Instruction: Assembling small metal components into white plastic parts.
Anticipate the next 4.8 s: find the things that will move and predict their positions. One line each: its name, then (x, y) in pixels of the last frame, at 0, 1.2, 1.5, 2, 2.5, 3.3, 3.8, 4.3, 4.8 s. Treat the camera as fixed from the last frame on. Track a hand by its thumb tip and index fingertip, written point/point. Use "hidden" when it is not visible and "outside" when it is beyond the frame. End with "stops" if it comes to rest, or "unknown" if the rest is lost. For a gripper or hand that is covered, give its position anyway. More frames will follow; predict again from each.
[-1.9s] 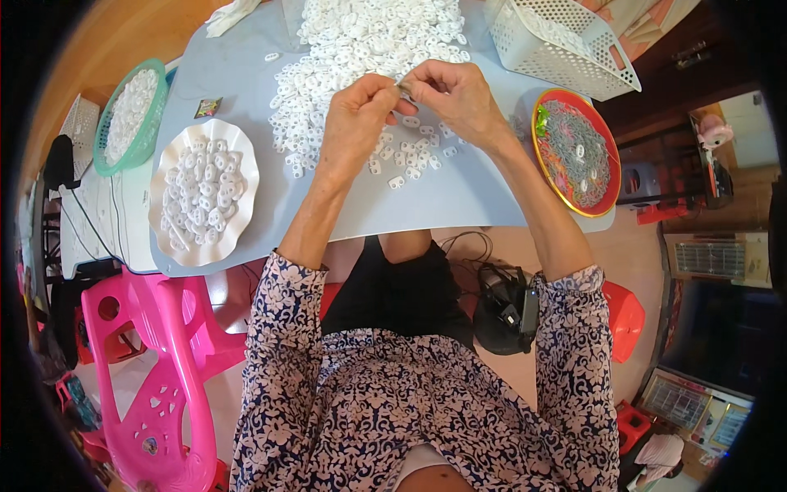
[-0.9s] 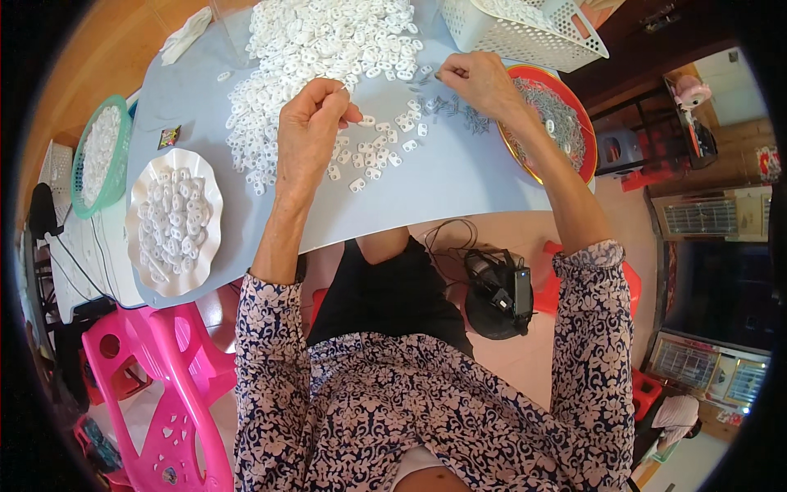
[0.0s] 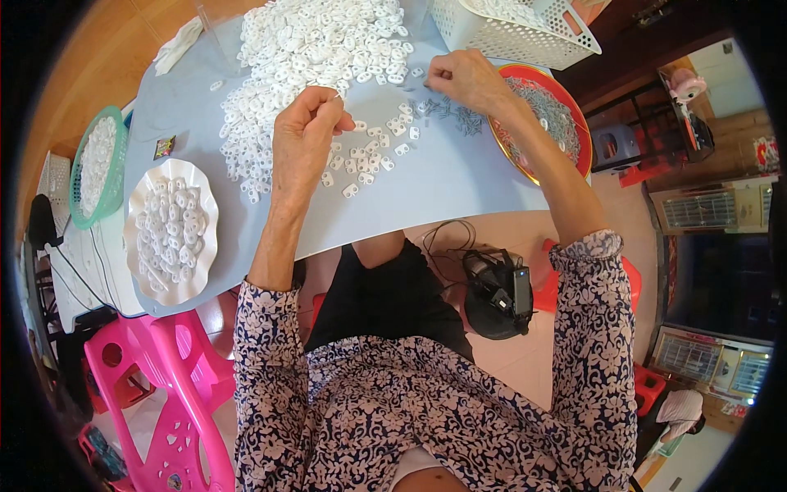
white plastic oval part: (337, 98) (342, 97) (342, 98) (344, 99) (343, 101) (357, 111) (356, 110) (360, 110) (364, 110)
small metal spring: hidden hidden hidden hidden (376, 96) (364, 108) stops
left hand: (336, 102)/(346, 106) (337, 104)/(347, 108) (338, 104)/(348, 108) (342, 104)/(350, 106) (337, 106)/(347, 108) (349, 115)/(357, 121) (348, 112)/(357, 119) (352, 112)/(362, 120) (359, 115)/(365, 121)
right hand: (434, 79)/(436, 74) (428, 73)/(427, 72) (430, 72)/(428, 72) (426, 80)/(427, 77) (385, 97)/(378, 95) (369, 105)/(371, 87) (370, 104)/(372, 83) (370, 104)/(373, 85) (372, 100)/(375, 108)

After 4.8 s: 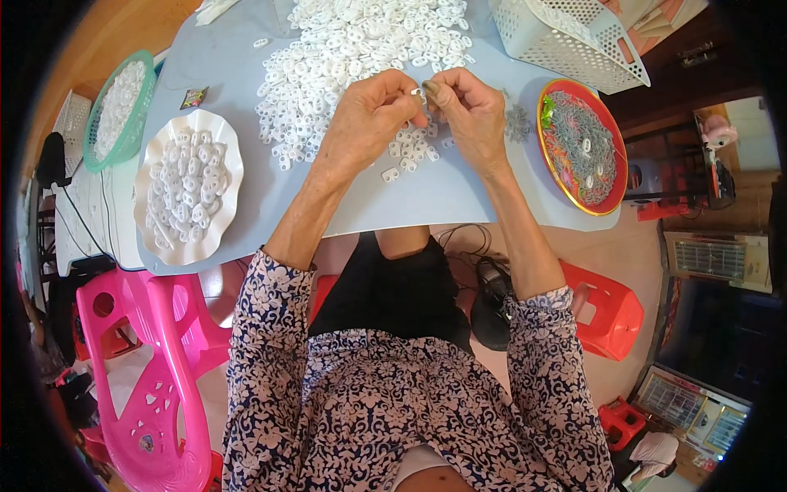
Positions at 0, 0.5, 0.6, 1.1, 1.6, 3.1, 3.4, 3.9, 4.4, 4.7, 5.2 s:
white plastic oval cover: hidden hidden hidden hidden hidden (403, 76) (403, 76) (405, 80) (413, 85) (414, 83) (412, 91)
left hand: (413, 98)/(418, 105) (411, 94)/(418, 97) (412, 93)/(418, 97) (416, 89)/(423, 92) (419, 87)/(426, 93) (391, 76)/(402, 80) (390, 77)/(401, 79) (395, 79)/(403, 81) (401, 84)/(408, 86) (406, 83)/(409, 98) (406, 78)/(409, 97)
right hand: (428, 85)/(429, 93) (428, 82)/(424, 89) (427, 85)/(423, 90) (439, 77)/(431, 91) (434, 79)/(429, 84) (421, 97)/(418, 76) (419, 99)/(415, 77) (423, 98)/(421, 77) (424, 97)/(416, 77) (419, 97)/(416, 75) (406, 111)/(409, 80)

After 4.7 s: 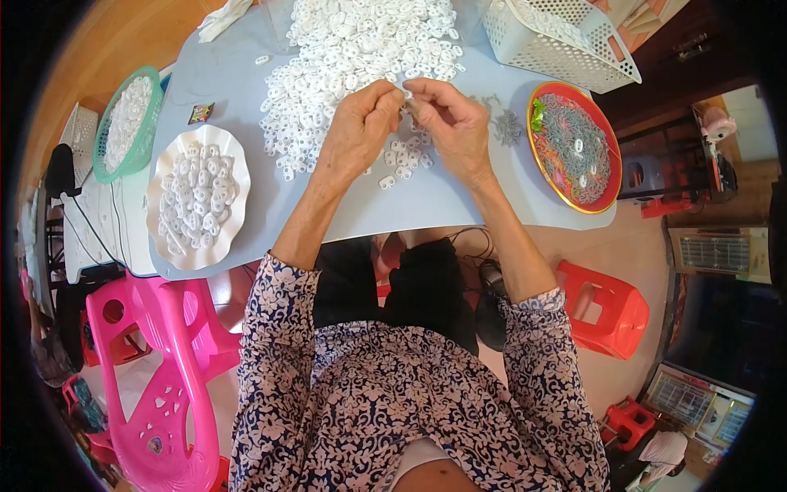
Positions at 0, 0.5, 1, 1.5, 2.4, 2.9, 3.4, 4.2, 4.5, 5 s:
white plastic oval cover: (407, 95) (405, 102) (410, 107) (410, 113) (405, 92) hidden hidden hidden hidden hidden
left hand: (399, 95)/(403, 109) (398, 91)/(403, 108) (402, 96)/(404, 113) (400, 100)/(408, 120) (395, 102)/(397, 114) (301, 67)/(323, 71) (312, 67)/(342, 73) (364, 78)/(380, 83) (355, 77)/(369, 82) (365, 79)/(381, 85)
right hand: (412, 108)/(409, 87) (400, 121)/(402, 92) (402, 117)/(414, 103) (403, 121)/(415, 110) (419, 94)/(415, 87) (498, 18)/(495, 11) (380, 102)/(374, 86) (440, 79)/(440, 75) (465, 77)/(463, 73) (413, 108)/(408, 99)

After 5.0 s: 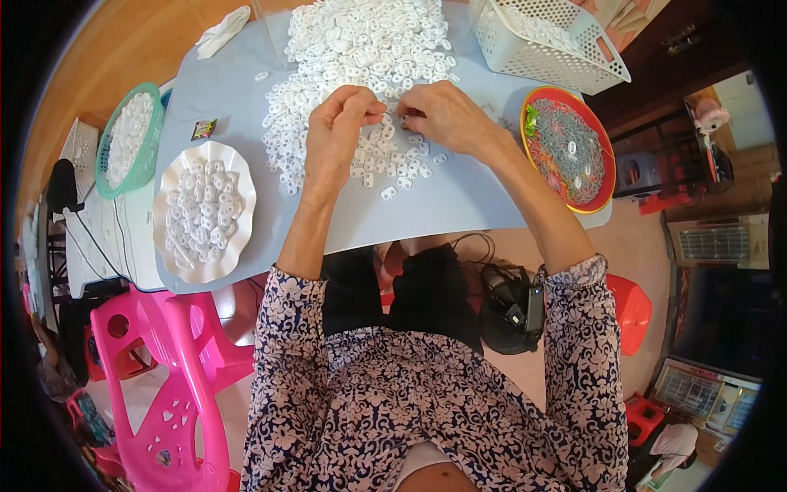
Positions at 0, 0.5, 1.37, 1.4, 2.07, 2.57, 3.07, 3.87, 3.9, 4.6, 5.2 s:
white plastic oval part: hidden (394, 97) (381, 95) (377, 94) (359, 100) (365, 99) (365, 99) (368, 101) (368, 101) (391, 109) (397, 118)
left hand: (363, 93)/(378, 99) (384, 102)/(393, 112) (377, 100)/(387, 103) (376, 100)/(386, 102) (347, 94)/(360, 98) (353, 93)/(363, 98) (354, 95)/(366, 101) (358, 97)/(369, 102) (359, 97)/(370, 102) (379, 107)/(390, 113) (389, 119)/(394, 131)
right hand: (410, 119)/(405, 111) (402, 95)/(395, 96) (395, 83)/(395, 89) (399, 78)/(400, 85) (459, 89)/(459, 86) (417, 108)/(406, 103) (468, 88)/(465, 84) (458, 104)/(456, 101) (457, 105)/(455, 102) (413, 117)/(405, 110) (411, 118)/(408, 100)

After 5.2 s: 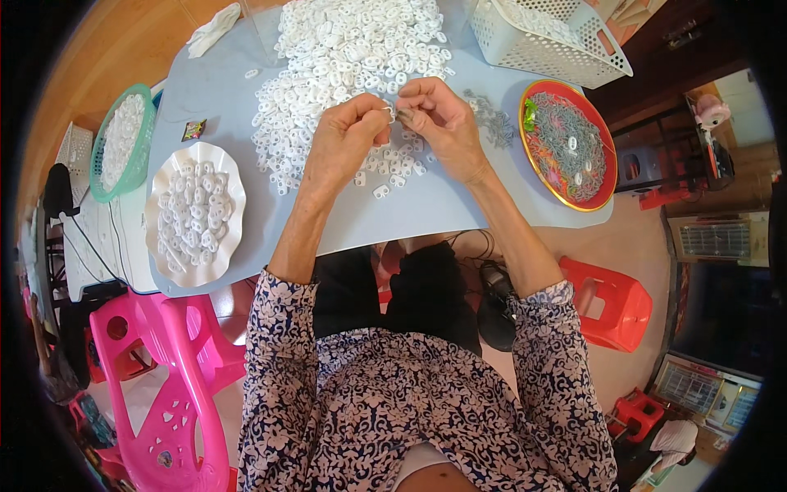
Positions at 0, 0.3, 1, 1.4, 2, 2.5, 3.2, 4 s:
left hand: (381, 115)/(386, 128) (383, 116)/(388, 128) (384, 117)/(388, 131) (392, 117)/(397, 130) (392, 120)/(400, 127) (397, 123)/(404, 129) (396, 120)/(403, 125) (378, 131)/(377, 122)
right hand: (403, 114)/(401, 95) (404, 114)/(402, 95) (405, 114)/(404, 94) (408, 112)/(406, 107) (406, 108)/(406, 116) (408, 107)/(408, 114) (409, 106)/(407, 111) (409, 104)/(407, 105)

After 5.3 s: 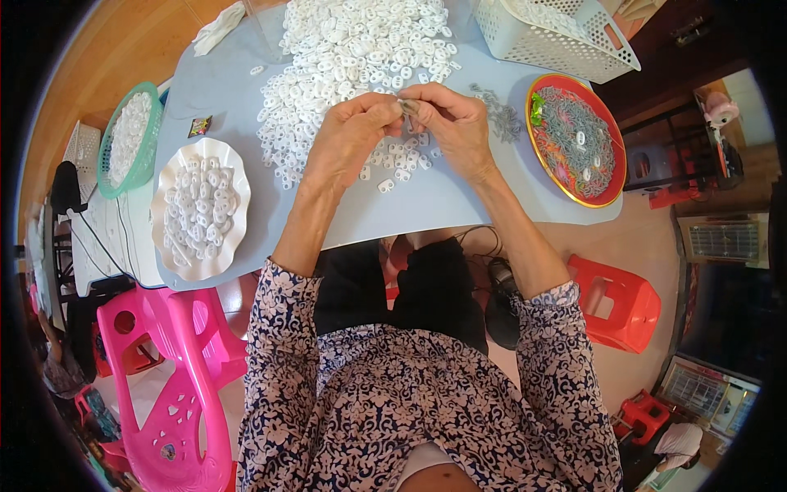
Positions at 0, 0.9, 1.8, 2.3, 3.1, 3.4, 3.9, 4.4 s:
white plastic oval cover: (398, 103) (386, 91) (398, 90) (400, 94) stops
left hand: (394, 105)/(403, 109) (382, 94)/(382, 85) (393, 94)/(396, 81) (388, 92)/(393, 97) (391, 96)/(397, 104) stops

